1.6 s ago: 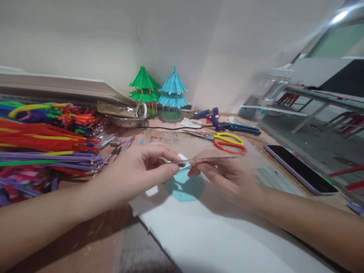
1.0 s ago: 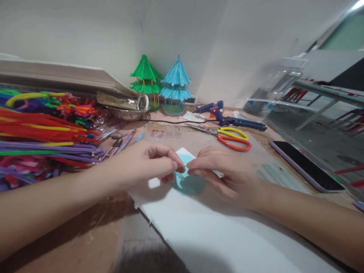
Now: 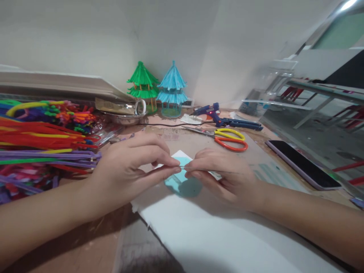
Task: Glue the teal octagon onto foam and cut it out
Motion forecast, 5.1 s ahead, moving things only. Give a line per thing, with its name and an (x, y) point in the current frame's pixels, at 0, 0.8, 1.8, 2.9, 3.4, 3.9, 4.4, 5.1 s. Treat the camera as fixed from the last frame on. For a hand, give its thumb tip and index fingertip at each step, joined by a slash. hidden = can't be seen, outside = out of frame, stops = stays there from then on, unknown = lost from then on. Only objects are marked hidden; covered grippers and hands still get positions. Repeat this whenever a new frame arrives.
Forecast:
clear plastic triangular ruler: (185, 168) (187, 165) (186, 164) (186, 167) (185, 173) (184, 164) (181, 150) (186, 159)
left hand: (177, 165)/(176, 170) (177, 162)/(166, 165) (179, 162)/(182, 156) (181, 167)/(185, 160) (182, 182)/(178, 180) (181, 159)/(178, 155) (168, 140)/(163, 117) (178, 162)/(163, 183)
right hand: (193, 172)/(182, 177) (189, 164)/(187, 180) (186, 163)/(187, 173) (184, 171)/(180, 178) (182, 178)/(182, 193) (198, 167)/(186, 170) (197, 158)/(187, 151) (189, 177)/(193, 170)

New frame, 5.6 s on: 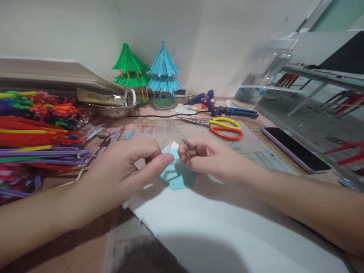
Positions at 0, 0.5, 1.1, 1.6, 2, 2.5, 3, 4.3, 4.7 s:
clear plastic triangular ruler: (177, 152) (173, 153) (170, 142) (171, 148) (169, 151) (169, 157) (168, 163) (175, 171) (175, 171)
left hand: (167, 155)/(150, 179) (163, 150)/(147, 172) (155, 127)/(141, 159) (169, 152)/(177, 141) (164, 147)/(166, 136) (160, 155)/(182, 148) (164, 161)/(175, 157) (175, 168)/(176, 177) (175, 166)/(173, 176)
right hand: (183, 170)/(184, 161) (168, 168)/(182, 165) (185, 146)/(182, 143) (178, 140)/(193, 151) (178, 142)/(194, 153) (172, 155)/(190, 159) (174, 157)/(186, 165) (177, 164)/(178, 153) (181, 167)/(178, 159)

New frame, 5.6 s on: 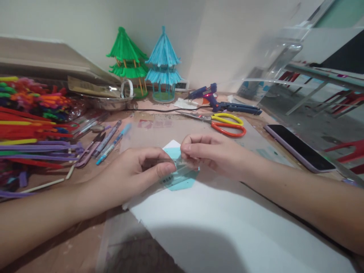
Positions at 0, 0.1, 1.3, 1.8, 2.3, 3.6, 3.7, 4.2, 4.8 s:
clear plastic triangular ruler: (175, 168) (175, 168) (177, 173) (179, 173) (177, 170) (170, 155) (169, 155) (170, 163) (169, 157)
left hand: (174, 166)/(170, 177) (174, 166)/(171, 177) (174, 170)/(175, 179) (175, 170)/(175, 181) (174, 165)/(177, 175) (168, 152)/(157, 154) (169, 153)/(159, 151) (170, 165)/(153, 162) (169, 160)/(160, 155)
right hand: (179, 155)/(188, 160) (179, 158)/(181, 162) (181, 172)/(190, 167) (186, 172)/(189, 169) (181, 161)/(183, 166) (175, 149)/(189, 149) (173, 150)/(189, 149) (171, 159)/(187, 157) (174, 155)/(188, 154)

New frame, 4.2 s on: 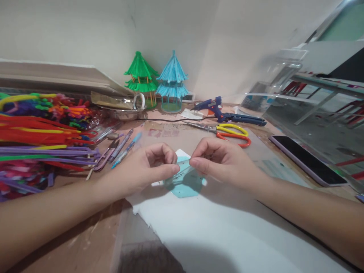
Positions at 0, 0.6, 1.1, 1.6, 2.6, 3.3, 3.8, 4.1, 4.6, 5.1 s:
clear plastic triangular ruler: (181, 169) (180, 164) (180, 162) (180, 163) (180, 161) (180, 155) (201, 137) (200, 147) (223, 98) (219, 128)
left hand: (181, 171)/(166, 168) (180, 166)/(171, 162) (180, 163)/(168, 156) (181, 164)/(175, 163) (179, 161)/(181, 159) (172, 146)/(158, 153) (175, 156)/(169, 171) (177, 159)/(167, 175) (221, 120)/(219, 113) (217, 129)/(197, 129)
right hand: (183, 166)/(196, 164) (185, 162)/(197, 161) (185, 160)/(197, 159) (183, 162)/(196, 161) (186, 158)/(197, 158) (196, 142)/(208, 146) (216, 129)/(218, 138) (219, 135)/(223, 147) (259, 97)/(256, 113) unknown

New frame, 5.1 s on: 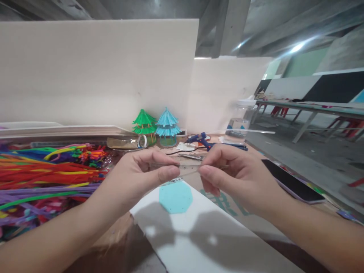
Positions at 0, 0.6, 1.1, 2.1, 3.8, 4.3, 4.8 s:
clear plastic triangular ruler: (182, 170) (180, 169) (182, 168) (192, 158) (202, 181) stops
left hand: (182, 170)/(175, 169) (172, 162)/(156, 158) (176, 167)/(172, 163) (174, 161)/(179, 163) (203, 209)/(211, 204) (203, 215)/(212, 213) (202, 217)/(209, 204)
right hand: (193, 169)/(206, 176) (200, 166)/(214, 175) (201, 167)/(207, 175) (194, 162)/(190, 157) (197, 170)/(196, 173) (198, 173)/(198, 175) (199, 173)/(200, 176)

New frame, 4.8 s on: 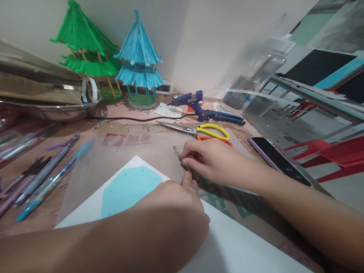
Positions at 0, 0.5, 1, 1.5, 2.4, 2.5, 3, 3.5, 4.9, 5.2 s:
clear plastic triangular ruler: (183, 163) (198, 154) (188, 163) (188, 163) (188, 163) (188, 161) hidden hidden hidden hidden
left hand: (180, 218)/(191, 196) (187, 157)/(176, 151) (28, 118)/(56, 138) (91, 160)/(94, 158) (148, 175)/(143, 169) (151, 173)/(146, 167) unknown
right hand: (183, 158)/(183, 161) (184, 135)/(192, 129) (197, 173)/(172, 166) (190, 167)/(175, 152) (188, 155)/(177, 145) (190, 146)/(183, 143) unknown

